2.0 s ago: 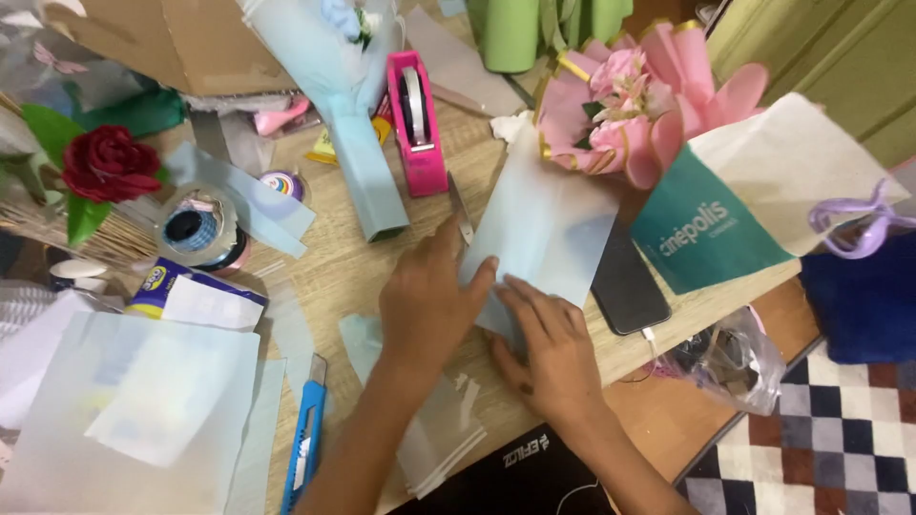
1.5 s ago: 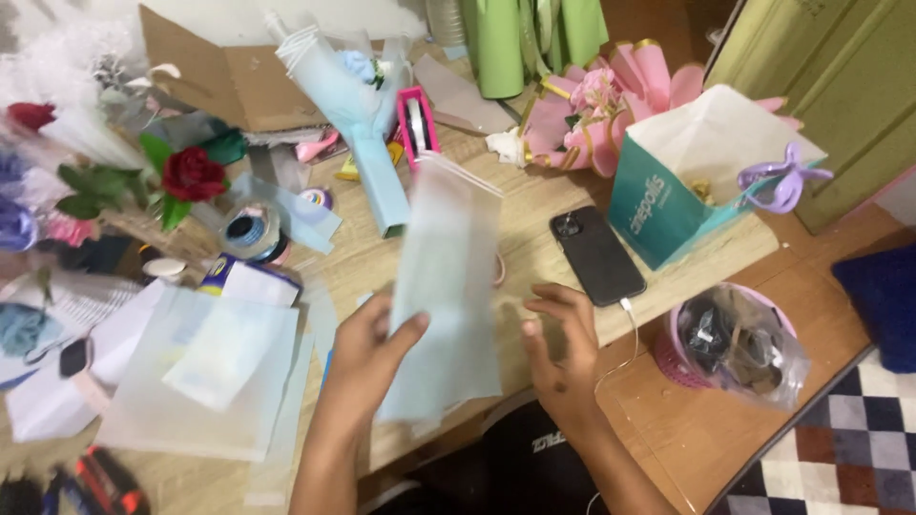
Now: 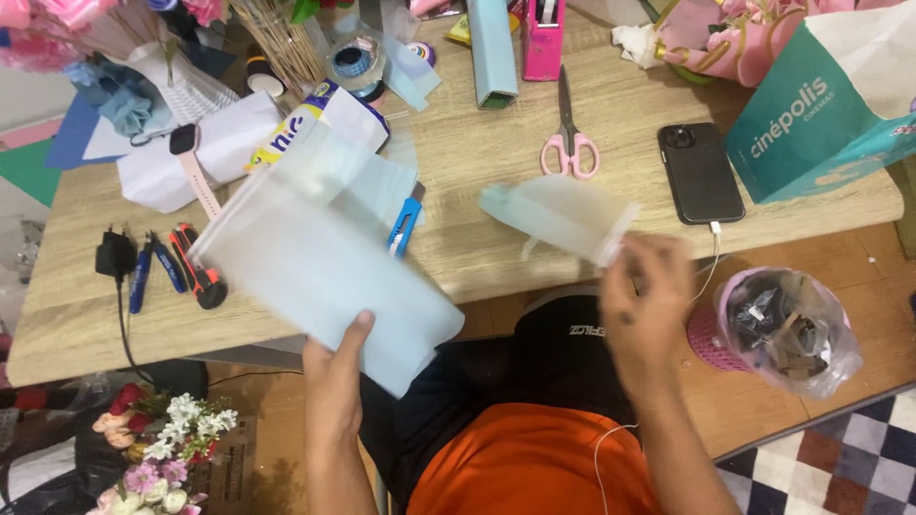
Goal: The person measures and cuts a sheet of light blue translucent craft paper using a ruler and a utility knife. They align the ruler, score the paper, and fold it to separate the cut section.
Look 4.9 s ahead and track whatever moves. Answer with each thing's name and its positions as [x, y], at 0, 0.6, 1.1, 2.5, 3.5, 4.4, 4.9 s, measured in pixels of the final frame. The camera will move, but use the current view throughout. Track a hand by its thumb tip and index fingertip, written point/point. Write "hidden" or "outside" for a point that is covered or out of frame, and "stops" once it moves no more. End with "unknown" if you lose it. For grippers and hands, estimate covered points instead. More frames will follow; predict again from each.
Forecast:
large light blue translucent paper sheet: [326, 279] [451, 206] [449, 214] [516, 213] [522, 201] stops
small pleated light blue paper piece: [561, 217] [678, 261] [605, 284] [601, 336] [507, 291] [292, 286] [299, 287]
left hand: [365, 314]/[354, 292] [431, 221]/[430, 203] [449, 209]/[405, 185] [481, 252]/[447, 214] [472, 341]/[463, 322] [316, 335]/[294, 319] [318, 342]/[288, 322]
right hand: [623, 256]/[616, 241] [773, 246]/[760, 255] [667, 249]/[663, 247] [609, 295]/[607, 285] [537, 292]/[530, 234] unknown

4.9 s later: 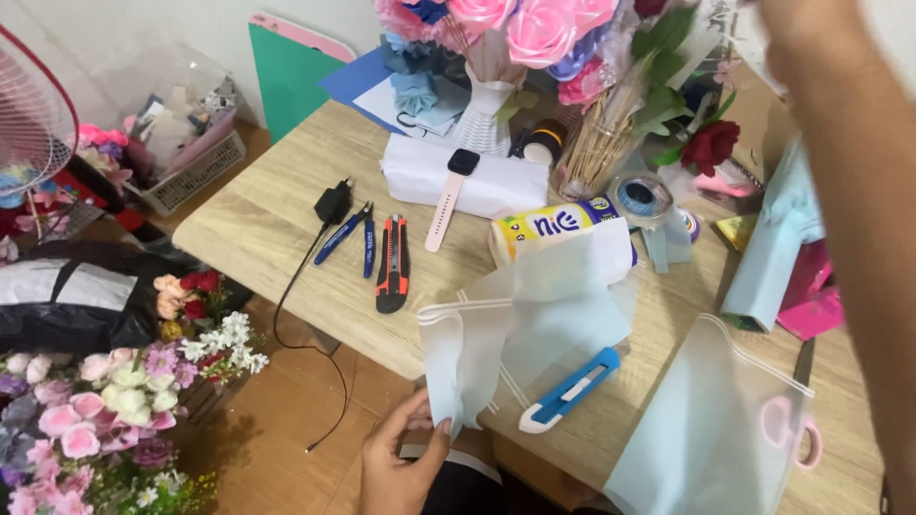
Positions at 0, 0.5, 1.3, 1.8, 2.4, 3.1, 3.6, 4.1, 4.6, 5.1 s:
small pleated light blue paper piece: [462, 358] [556, 343] [716, 283] [693, 298] [689, 313] [686, 318] [689, 317] [693, 316] stops
clear plastic ruler: hidden outside [830, 407] [804, 397] [816, 395] [817, 398] [819, 397] [815, 397] [810, 397] [804, 400]
left hand: [446, 425]/[434, 385] [528, 374]/[532, 342] [659, 245]/[662, 235] [644, 242]/[643, 238] [648, 233]/[647, 245] [647, 240]/[646, 249] stops

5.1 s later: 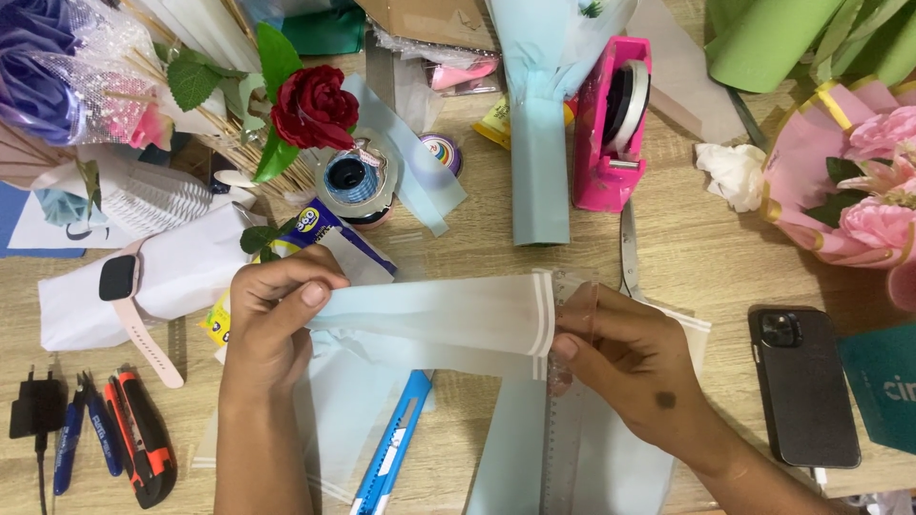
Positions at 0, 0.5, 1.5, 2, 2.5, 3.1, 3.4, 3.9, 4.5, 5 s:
small pleated light blue paper piece: [441, 322] [419, 314] [409, 308] [429, 310] [443, 301] stops
clear plastic ruler: [564, 393] [565, 300] [635, 236] [651, 211] [602, 216] [587, 208] [588, 206] [587, 205] [586, 196] [586, 189]
left hand: [326, 288]/[345, 283] [298, 286]/[318, 280] [274, 286]/[300, 283] [305, 283]/[326, 280] [336, 278]/[347, 274] [340, 277]/[351, 273] stops
right hand: [559, 343]/[529, 322] [601, 241]/[648, 161] [643, 247]/[648, 192] [627, 270]/[665, 191] [592, 314]/[603, 212] [578, 314]/[586, 220] [578, 312]/[586, 220] [577, 314]/[583, 222] [577, 318]/[581, 227] [575, 321]/[579, 228]

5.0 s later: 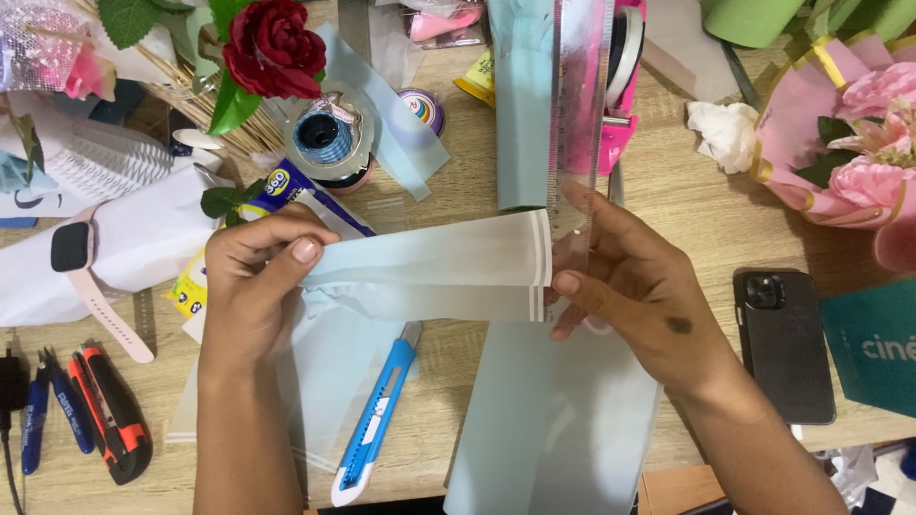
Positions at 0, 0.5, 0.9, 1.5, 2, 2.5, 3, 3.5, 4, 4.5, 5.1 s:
small pleated light blue paper piece: [429, 269] [432, 261] [441, 277] [450, 288] [450, 288] [447, 289] [448, 287] [441, 278] [433, 230] [441, 240] [439, 238]
clear plastic ruler: [575, 143] [591, 143] [617, 144] [627, 148] [622, 143] [614, 142] [611, 141] [610, 138] [603, 139] stops
left hand: [318, 243]/[332, 238] [321, 236]/[332, 233] [334, 243]/[343, 238] [353, 250]/[363, 244] [355, 250]/[365, 245] [352, 247]/[363, 244] [352, 247]/[363, 243] [342, 241]/[352, 232] [333, 245]/[328, 222] [336, 252]/[331, 227] [340, 255]/[334, 228]
right hand: [562, 283]/[567, 186] [578, 280]/[587, 177] [598, 270]/[609, 166] [597, 256]/[619, 151] [595, 258]/[613, 155] [593, 264]/[605, 163] [594, 264]/[605, 167] [593, 263]/[607, 162] [591, 258]/[596, 162] stops

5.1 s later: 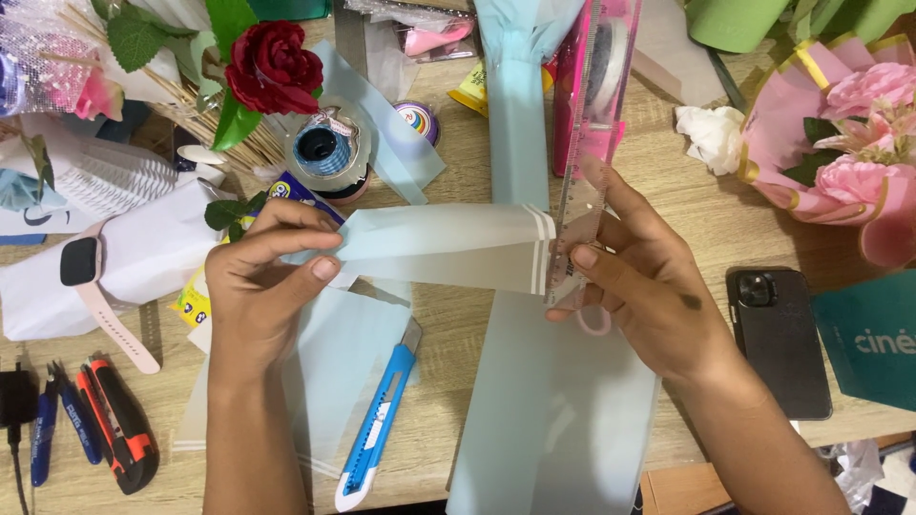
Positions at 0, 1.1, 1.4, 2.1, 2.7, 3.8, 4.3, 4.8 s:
large light blue translucent paper sheet: [558, 383] [558, 383] [558, 383] [572, 424] [543, 412] [516, 396] [499, 401] [501, 396]
small pleated light blue paper piece: [437, 245] [435, 248] [438, 203] [431, 197] stops
clear plastic ruler: [588, 143] [593, 139] [623, 137] [684, 194] [641, 381] [605, 177] [645, 252] [645, 191]
pink-handled scissors: [600, 303] [600, 303] [600, 303] [600, 303] [600, 303] [600, 303] [621, 285] [677, 255]
left hand: [340, 262]/[334, 236] [335, 253]/[334, 233] [354, 213]/[356, 217] [489, 409]/[442, 421] [497, 396]/[541, 378] [619, 451]/[581, 361] [579, 492]/[554, 407] [567, 461]/[562, 372]
right hand: [584, 254]/[588, 162] [588, 251]/[596, 159] [612, 244]/[612, 164] [668, 329]/[671, 332] [654, 459]/[602, 434] [638, 286]/[658, 287] [609, 288]/[633, 274] [682, 277]/[702, 239]

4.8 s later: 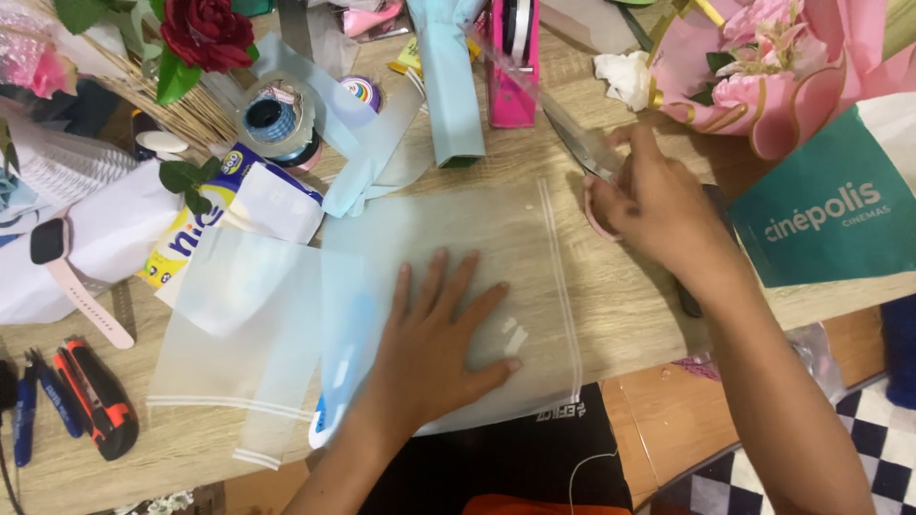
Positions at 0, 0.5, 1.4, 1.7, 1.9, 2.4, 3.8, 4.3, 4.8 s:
large light blue translucent paper sheet: [447, 308] [432, 293] [429, 266] [428, 269] [426, 277] [424, 275] [428, 253] [430, 256] [422, 283]
clear plastic ruler: [555, 114] [557, 275] [556, 242] [555, 256] [563, 264] [551, 265] [549, 235] [551, 236] [549, 229]
left hand: [516, 365]/[503, 286] [528, 329]/[516, 280] [539, 309]/[516, 244] [538, 323]/[520, 254] [539, 331]/[520, 262] [537, 331]/[518, 263] [539, 311]/[522, 244] [542, 365]/[510, 284] [550, 433]/[506, 314]
right hand: [597, 187]/[611, 152] [567, 325]/[566, 273] [555, 355]/[553, 280] [554, 361]/[553, 289] [553, 366]/[553, 285] [550, 372]/[547, 273] [547, 332]/[553, 274] [549, 334]/[553, 278] [553, 324]/[553, 277]

